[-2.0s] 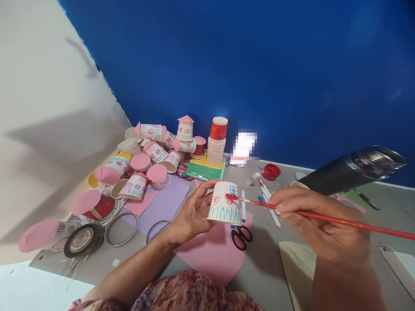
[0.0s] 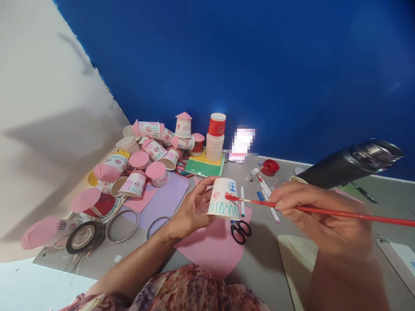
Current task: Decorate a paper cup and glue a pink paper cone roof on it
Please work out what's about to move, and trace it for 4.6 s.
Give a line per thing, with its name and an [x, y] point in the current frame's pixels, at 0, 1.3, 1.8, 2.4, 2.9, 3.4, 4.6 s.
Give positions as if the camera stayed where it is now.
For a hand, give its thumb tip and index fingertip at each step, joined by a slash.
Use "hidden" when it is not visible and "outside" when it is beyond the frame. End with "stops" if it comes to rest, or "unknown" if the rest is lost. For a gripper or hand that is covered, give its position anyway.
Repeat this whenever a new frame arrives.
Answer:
long red paintbrush: [322, 211] [331, 206] [328, 208] [328, 210] [331, 208] stops
left hand: [224, 220]/[221, 180] [227, 223]/[221, 182] [229, 224]/[223, 183] stops
right hand: [284, 208]/[282, 210] [296, 203]/[295, 202] [291, 206]/[289, 207] [292, 208]/[290, 209] [293, 206]/[292, 206] stops

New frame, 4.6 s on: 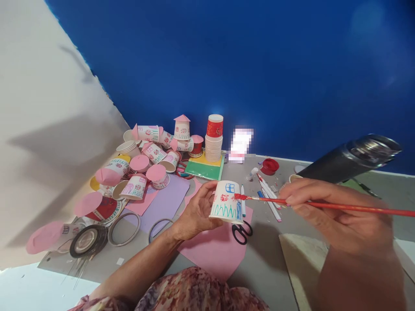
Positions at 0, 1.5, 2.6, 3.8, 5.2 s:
long red paintbrush: [327, 206] [337, 211] [350, 213] [355, 218] [357, 219]

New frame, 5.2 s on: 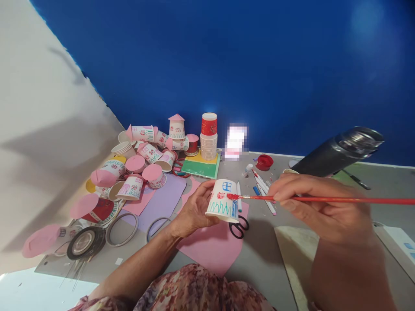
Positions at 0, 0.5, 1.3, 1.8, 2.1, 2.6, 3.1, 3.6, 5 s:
white paper cup with window, flower and grass drawings: [223, 200] [223, 200] [220, 200] [224, 195] [218, 190] [215, 185] [212, 187] [210, 194] [207, 192]
long red paintbrush: [323, 200] [327, 198] [321, 194] [364, 138] [296, 128] [276, 130] [275, 135] stops
white marker with blue end: hidden hidden hidden [230, 208] [230, 208] [230, 208] [230, 208] [230, 208] [265, 192]
left hand: [226, 224]/[220, 183] [226, 223]/[220, 183] [222, 225]/[218, 183] [223, 213]/[216, 183] [218, 200]/[210, 179] [216, 199]/[205, 175] [212, 199]/[205, 175] [204, 203]/[206, 183] [201, 204]/[202, 182]
right hand: [283, 198]/[279, 202] [284, 196]/[282, 201] [283, 194]/[281, 195] [298, 149]/[295, 155] [277, 142]/[278, 147] [269, 147]/[273, 148] [258, 206]/[256, 210] [241, 195]/[244, 191] [257, 187]/[255, 186]

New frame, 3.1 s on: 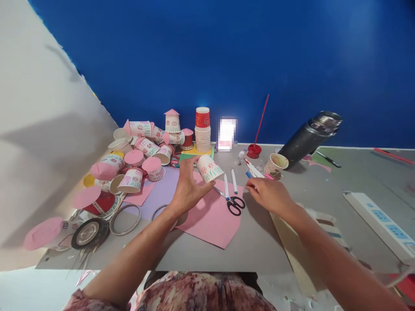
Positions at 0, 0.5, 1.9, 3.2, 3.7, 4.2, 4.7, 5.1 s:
white paper cup with window, flower and grass drawings: [209, 169] [208, 179] [204, 178] [205, 177] [215, 184] [221, 189] [216, 186] [215, 188]
white marker with teal end: [234, 181] [234, 181] [234, 181] [240, 176] [254, 166] [234, 178] [249, 179] [249, 188]
white marker with blue end: [226, 187] [226, 187] [255, 167] [225, 185] stops
left hand: [210, 181]/[202, 159] [203, 188]/[204, 168] [200, 189]/[199, 168] [205, 187]/[198, 166] [213, 200]/[211, 175] [222, 210]/[215, 176] [208, 201]/[213, 175] [208, 200]/[212, 176]
right hand: [251, 186]/[249, 191] [236, 180]/[238, 177] [249, 168]/[247, 168] [243, 177]/[239, 175] [251, 167]/[247, 163] [223, 207]/[225, 174] [242, 184]/[239, 173] [240, 188]/[239, 186]

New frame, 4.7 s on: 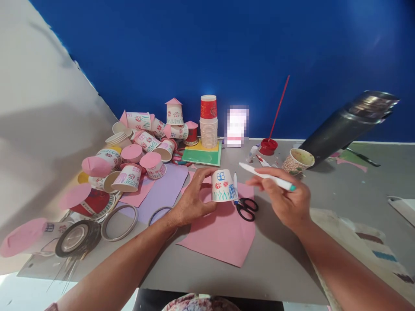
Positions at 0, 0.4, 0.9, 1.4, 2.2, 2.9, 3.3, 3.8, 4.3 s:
white paper cup with window, flower and grass drawings: [224, 186] [223, 188] [224, 189] [225, 190] [225, 190] [222, 187] [212, 179] stops
white marker with teal end: [267, 177] [267, 189] [267, 193] [264, 193] [264, 193] [266, 188] [276, 168] [292, 158] [260, 175]
left hand: [214, 203]/[220, 173] [213, 203]/[219, 174] [214, 205]/[221, 175] [215, 206]/[222, 176] [215, 206]/[223, 176] [212, 202]/[219, 174] [212, 193]/[209, 170] [217, 193]/[209, 171] [223, 188]/[207, 170]
right hand: [258, 184]/[254, 170] [255, 189]/[254, 187] [254, 191]/[252, 191] [252, 191]/[250, 193] [251, 191]/[249, 193] [256, 185]/[253, 189] [265, 166]/[266, 170] [286, 154]/[285, 161] [254, 173]/[258, 182]

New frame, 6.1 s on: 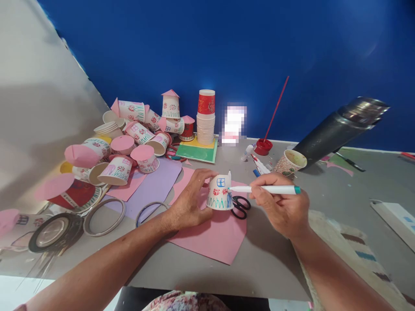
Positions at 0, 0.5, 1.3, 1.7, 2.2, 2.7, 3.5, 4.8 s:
white marker with teal end: [264, 189] [266, 189] [261, 193] [261, 193] [261, 195] [257, 197] [264, 193] [263, 193]
right hand: [253, 186]/[251, 192] [253, 186]/[251, 192] [249, 190]/[249, 196] [248, 190]/[247, 195] [249, 192]/[247, 198] [247, 194]/[246, 201] [250, 191]/[250, 198] [252, 189]/[251, 197]

